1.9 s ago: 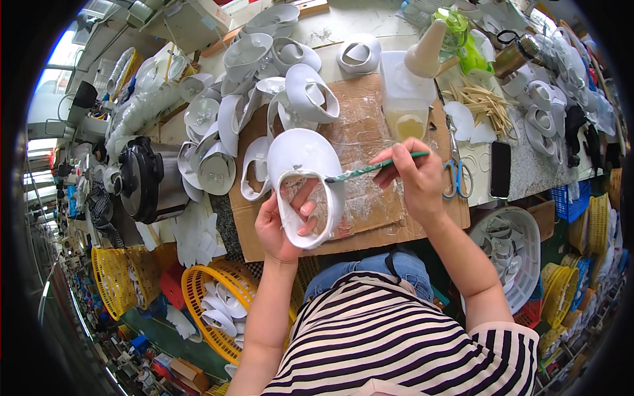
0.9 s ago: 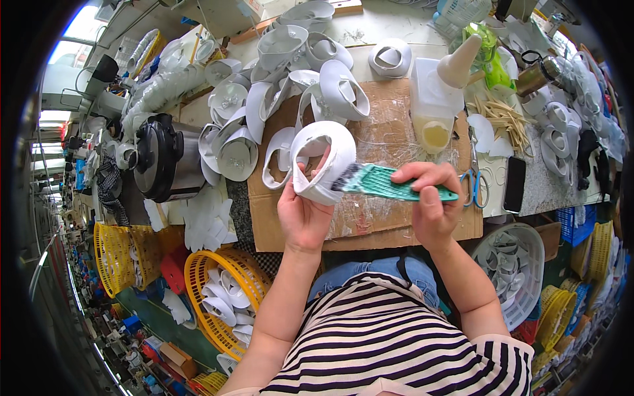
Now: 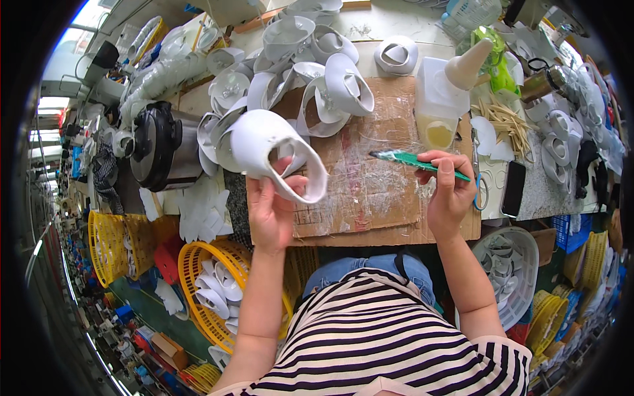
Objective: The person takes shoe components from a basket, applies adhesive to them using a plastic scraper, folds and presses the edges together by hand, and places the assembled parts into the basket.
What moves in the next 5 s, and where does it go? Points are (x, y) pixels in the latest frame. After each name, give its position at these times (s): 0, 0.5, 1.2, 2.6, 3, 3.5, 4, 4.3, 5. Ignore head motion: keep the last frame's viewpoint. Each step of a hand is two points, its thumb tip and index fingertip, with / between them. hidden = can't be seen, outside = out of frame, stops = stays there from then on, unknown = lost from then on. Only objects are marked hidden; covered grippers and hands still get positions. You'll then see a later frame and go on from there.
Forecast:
green plastic glue brush: (418, 162) (456, 143) (279, 203) (336, 188) (271, 203) (280, 214) (378, 164) (449, 144) (370, 183)
white shoe upper: (277, 155) (239, 202) (267, 209) (266, 225) (270, 219) (267, 221) (236, 222) (293, 207) (358, 193)
left hand: (265, 180)/(267, 159) (238, 224)/(233, 213) (269, 233)/(266, 227) (257, 228)/(251, 223) (270, 234)/(261, 213) (266, 239)/(256, 213) (230, 245)/(217, 218) (275, 227)/(258, 192) (341, 213)/(330, 181)
right hand: (446, 162)/(439, 163) (471, 143)/(467, 143) (282, 206)/(278, 200) (343, 180)/(343, 180) (275, 206)/(272, 201) (281, 212)/(283, 210) (392, 160)/(388, 160) (461, 147)/(459, 142) (380, 187)/(381, 179)

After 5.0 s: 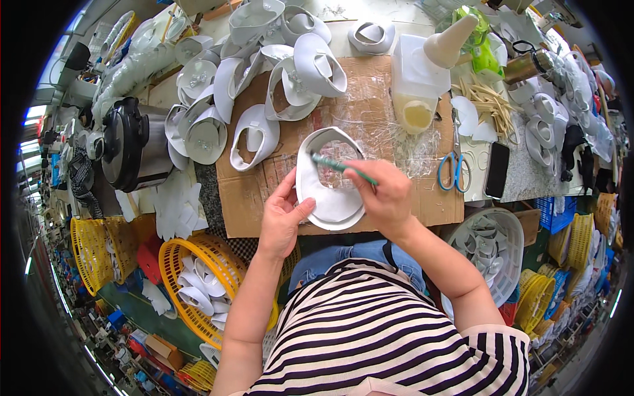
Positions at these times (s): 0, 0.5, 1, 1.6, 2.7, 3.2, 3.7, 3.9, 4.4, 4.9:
green plastic glue brush: (344, 168) (323, 206) (316, 211) (258, 234) (266, 229) (293, 219) (382, 187) (438, 143) (416, 142) (340, 168)
white shoe upper: (332, 178) (315, 179) (287, 183) (225, 255) (223, 304) hidden hidden hidden hidden hidden
white shoe upper: (255, 138) (255, 138) (255, 138) (255, 138) (255, 138) (255, 138) (259, 138) (249, 158) (274, 174) (309, 181)
left hand: (315, 201)/(303, 167) (297, 203)/(282, 170) (277, 208)/(258, 179) (229, 273)/(209, 263) (229, 309)/(227, 305) (175, 302)/(171, 302) (248, 142)/(240, 136) (242, 173)/(239, 171) (263, 194)/(256, 180) (293, 191)/(294, 172)
right hand: (356, 172)/(356, 163) (349, 224)/(341, 211) (330, 206)/(326, 198) (258, 227)/(259, 224) (258, 223)/(267, 223) (295, 215)/(298, 211) (393, 181)/(391, 179) (446, 145)/(444, 143) (440, 131)/(428, 137) (352, 170)/(348, 160)

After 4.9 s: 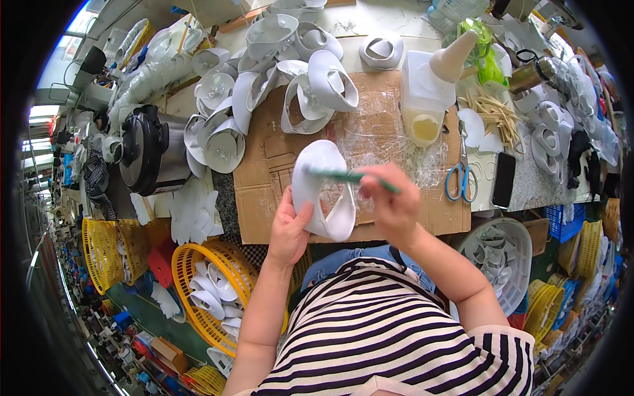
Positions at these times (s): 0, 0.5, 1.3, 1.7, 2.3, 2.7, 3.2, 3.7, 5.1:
green plastic glue brush: (352, 178) (329, 200) (437, 139) (394, 165) (407, 154) (400, 177) (448, 149) (399, 162) (283, 219)
white shoe upper: (324, 190) (313, 177) (325, 158) (336, 158) (336, 164) (333, 180) (273, 157) (241, 183) (271, 226)
left hand: (308, 199)/(309, 182) (288, 188)/(303, 170) (309, 177)/(302, 149) (318, 167)/(315, 147) (299, 177)/(309, 151) (294, 197)/(297, 159) (261, 188)/(251, 160) (256, 202)/(247, 190) (283, 245)/(282, 238)
right hand: (363, 180)/(359, 171) (354, 229)/(346, 213) (442, 151)/(441, 145) (420, 158)/(410, 157) (433, 153)/(418, 151) (420, 181)/(410, 174) (456, 151)/(453, 148) (415, 149)/(410, 154) (290, 224)/(284, 220)

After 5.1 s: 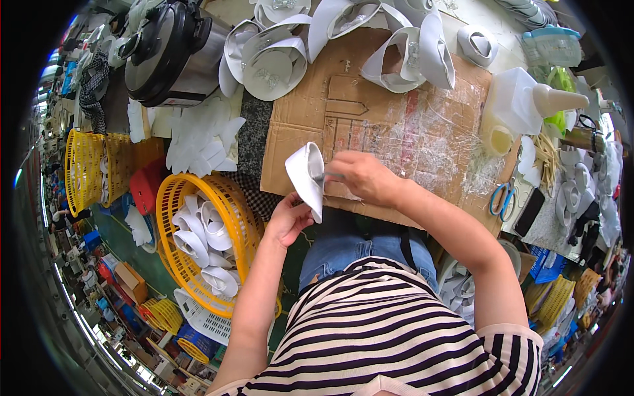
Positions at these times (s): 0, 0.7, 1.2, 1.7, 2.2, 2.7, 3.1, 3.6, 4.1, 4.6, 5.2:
green plastic glue brush: (330, 177) (403, 143) (351, 144) (366, 165) (511, 160) (493, 153) (368, 150) (347, 173) (363, 200) (360, 180) (409, 130)
white shoe upper: (307, 179) (340, 153) (336, 154) (333, 153) (327, 152) (331, 147) (337, 162) (339, 163) (339, 164) (342, 161) (216, 222)
left hand: (309, 204)/(308, 194) (324, 156)/(324, 141) (315, 175)/(324, 168) (315, 184)/(312, 168) (306, 173)/(305, 166) (303, 159)/(286, 134) (316, 176)/(305, 157) (315, 175)/(311, 155) (312, 172)/(306, 152) (316, 171)/(310, 152) (206, 241)/(197, 236)
right hand: (336, 185)/(331, 179) (414, 142)/(412, 137) (357, 146)/(360, 141) (370, 172)/(372, 167) (521, 166)/(521, 162) (517, 160)/(506, 155) (376, 153)/(374, 145) (368, 188)/(361, 176) (375, 200)/(371, 192) (375, 177)/(372, 174) (435, 120)/(429, 136)

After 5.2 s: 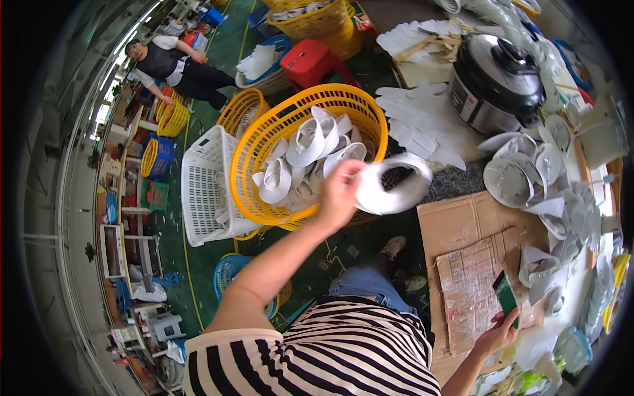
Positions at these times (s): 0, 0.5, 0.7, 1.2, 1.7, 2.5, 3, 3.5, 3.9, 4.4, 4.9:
green plastic glue brush: (506, 298) (485, 272) (484, 273) (486, 300) (486, 338) (490, 340) (485, 373) (503, 361) (499, 330) (507, 311) (496, 304)
white shoe upper: (392, 185) (282, 147) (281, 148) hidden hidden hidden hidden hidden hidden hidden hidden
white shoe upper: (544, 279) (544, 279) (544, 279) (544, 279) (544, 279) (541, 282) (508, 286) (475, 301) (482, 308) (494, 292) (485, 272)
left hand: (363, 178)/(365, 167) (291, 166)/(293, 158) (294, 172)/(296, 165) (282, 155)/(277, 144) (540, 288)/(545, 281) (539, 286)/(539, 279) (502, 264)/(507, 262) (473, 279)/(479, 277) (480, 289)/(487, 286) (492, 273)/(497, 274) (475, 260)/(484, 255)
right hand: (519, 310)/(507, 312) (501, 279)/(492, 281) (501, 280)/(490, 283) (496, 310)/(491, 307) (491, 349)/(486, 343) (495, 349)/(491, 344) (488, 382)/(484, 377) (501, 370)/(503, 368) (509, 344)/(502, 338) (506, 319)/(511, 313) (491, 319)/(500, 311)

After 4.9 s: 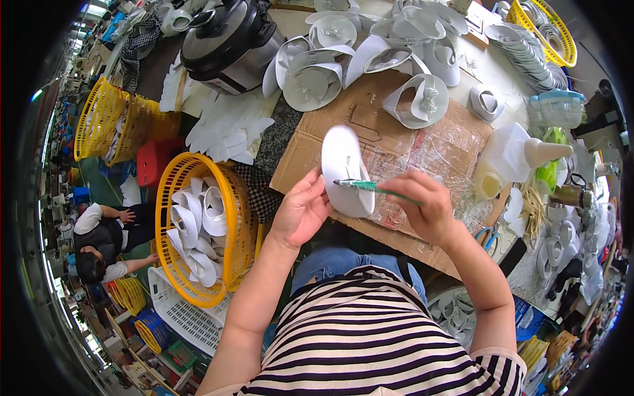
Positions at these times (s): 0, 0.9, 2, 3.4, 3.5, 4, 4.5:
green plastic glue brush: (374, 187) (366, 180) (498, 199) (425, 172) (384, 168) (331, 158) (329, 167)
white shoe upper: (347, 172) (314, 158) (376, 157) (304, 110) (303, 127) (309, 154) (303, 189)
left hand: (319, 178)/(333, 161) (323, 181)/(318, 153) (354, 158)/(365, 141) (304, 154)/(312, 136) (296, 157)/(298, 149) (303, 178)/(306, 170) (301, 179)/(306, 164)
right hand: (390, 202)/(384, 188) (376, 198)/(373, 179) (504, 207)/(503, 204) (443, 169)/(435, 170) (398, 164)/(393, 164) (338, 162)/(337, 157) (334, 171)/(336, 167)

